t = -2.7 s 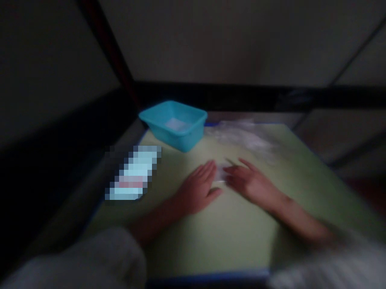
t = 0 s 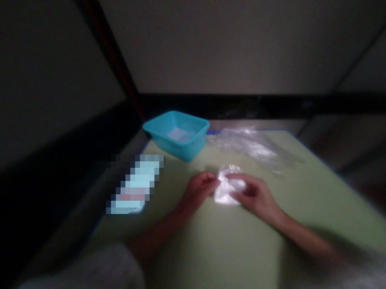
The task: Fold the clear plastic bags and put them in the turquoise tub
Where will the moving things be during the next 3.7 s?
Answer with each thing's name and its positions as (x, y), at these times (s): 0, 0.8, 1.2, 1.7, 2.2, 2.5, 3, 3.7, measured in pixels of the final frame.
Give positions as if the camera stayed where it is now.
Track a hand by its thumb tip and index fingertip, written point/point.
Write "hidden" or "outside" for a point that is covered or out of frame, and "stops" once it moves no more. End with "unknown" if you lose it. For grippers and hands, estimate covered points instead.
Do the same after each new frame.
small folded clear plastic bag: (229, 186) (225, 198) (226, 197) (273, 162) (262, 158) (255, 153) (239, 164) (232, 182)
turquoise plastic tub: (177, 135) (177, 135) (178, 136) (220, 151) (246, 179) (249, 182) (250, 184) (255, 189)
left hand: (221, 183)/(217, 188) (178, 146)/(177, 154) (174, 140)/(169, 145) (195, 163)/(196, 159) (212, 186)/(212, 182) (216, 189)/(218, 183) (215, 191)/(218, 185) (217, 195)/(218, 192)
right hand: (229, 196)/(225, 181) (227, 208)/(222, 195) (227, 206)/(222, 193) (274, 174)/(273, 155) (268, 171)/(263, 154) (267, 164)/(253, 152) (260, 158)/(246, 148) (240, 163)/(235, 170)

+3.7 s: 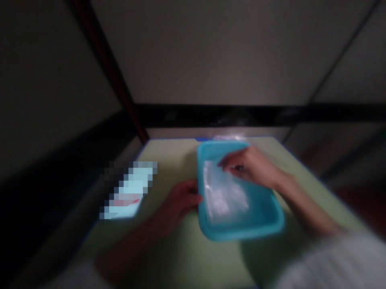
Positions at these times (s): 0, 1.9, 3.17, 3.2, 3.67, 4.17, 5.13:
small folded clear plastic bag: (222, 186) (225, 197) (173, 145) stops
turquoise plastic tub: (237, 192) (241, 196) (173, 145) stops
clear plastic bag: hidden hidden hidden hidden (235, 156) (220, 196) (222, 211)
pile of clear plastic bags: (235, 138) (235, 138) (235, 138) (235, 138) (238, 148) (245, 155) (243, 149)
left hand: (206, 198)/(207, 196) (207, 201)/(207, 197) (164, 152)/(161, 154) (164, 152)/(161, 154) (203, 192)/(202, 190) (203, 196)/(210, 193) unknown
right hand: (227, 169)/(223, 175) (233, 184)/(214, 193) (242, 167)/(241, 160) (243, 166)/(241, 159) (240, 170)/(232, 168) (225, 204)/(210, 196) (241, 163)/(240, 159)

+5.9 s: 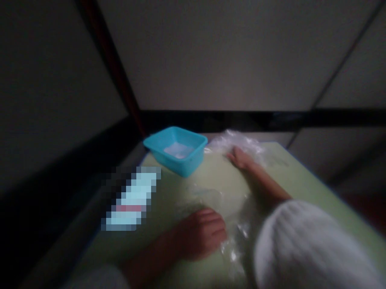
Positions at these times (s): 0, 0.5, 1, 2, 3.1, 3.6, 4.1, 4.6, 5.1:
clear plastic bag: (228, 226) (228, 225) (228, 225) (216, 210) (227, 194) (229, 195) (227, 200) (224, 222) (223, 226)
right hand: (228, 155)/(231, 153) (240, 162)/(239, 158) (226, 174)/(222, 168) (246, 177)/(237, 169) (255, 180)/(245, 171) (254, 182)/(242, 172) (257, 175)/(251, 166) (227, 260)/(212, 208) (218, 220)/(217, 187)

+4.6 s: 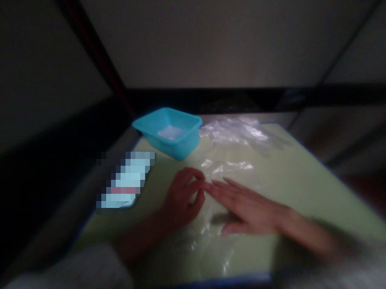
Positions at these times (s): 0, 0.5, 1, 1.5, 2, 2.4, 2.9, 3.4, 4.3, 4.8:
clear plastic bag: (217, 201) (218, 205) (217, 206) (217, 206) (217, 206) (217, 206) (217, 194) (218, 192) (219, 187) (220, 188)
left hand: (200, 188)/(207, 190) (212, 192)/(211, 171) (212, 193)/(210, 172) (208, 176)/(211, 162) (207, 178)/(209, 162) (205, 177)/(206, 161) (225, 213)/(227, 187) (234, 250)/(230, 197) (211, 263)/(216, 240) (207, 245)/(211, 251)
right hand: (220, 234)/(206, 189) (213, 200)/(213, 170) (231, 190)/(234, 164) (221, 186)/(222, 160) (217, 192)/(218, 164) (234, 187)/(234, 162) (228, 180)/(223, 157) (227, 197)/(221, 172) (248, 174)/(242, 164) (249, 174)/(242, 167)

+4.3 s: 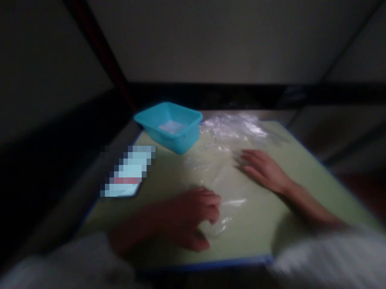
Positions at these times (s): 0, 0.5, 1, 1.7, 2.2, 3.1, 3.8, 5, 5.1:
clear plastic bag: (217, 181) (218, 181) (215, 179) (215, 178) (214, 179) (215, 181) (209, 198) (217, 205) (217, 205)
left hand: (208, 248)/(213, 229) (204, 233)/(208, 237) (199, 186)/(202, 189) (216, 205)/(226, 194) (227, 239)/(236, 199) (224, 219)/(230, 187) (197, 163)/(197, 163) (214, 191)/(219, 177) (217, 198)/(221, 174)
right hand: (246, 169)/(241, 160) (247, 169)/(241, 163) (238, 190)/(239, 185) (233, 197)/(241, 194) (237, 194)/(248, 195) (234, 196)/(222, 171) (221, 211)/(211, 180) (231, 198)/(223, 169) (229, 206)/(221, 170)

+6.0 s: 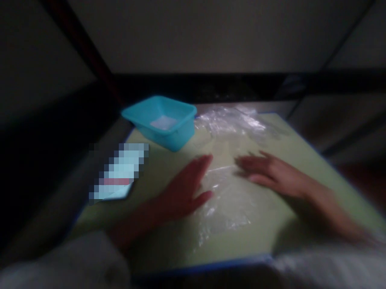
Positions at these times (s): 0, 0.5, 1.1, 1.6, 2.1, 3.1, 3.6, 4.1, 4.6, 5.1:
clear plastic bag: (218, 202) (215, 204) (214, 204) (211, 201) (217, 197) (216, 196) stops
left hand: (210, 191)/(211, 159) (193, 177)/(196, 157) (210, 195)/(217, 174) outside/(254, 240) (199, 178)/(204, 159) (196, 169)/(199, 153) (202, 182)/(204, 159) (206, 213)/(216, 173) (182, 157)/(207, 157) (178, 144)/(202, 146)
right hand: (249, 182)/(237, 169) (244, 210)/(230, 204) (242, 199)/(225, 197) (230, 176)/(218, 172) (226, 179)/(217, 158) (222, 164)/(213, 145) (223, 179)/(216, 154) (221, 198)/(212, 162) (239, 166)/(219, 141) (234, 162)/(221, 149)

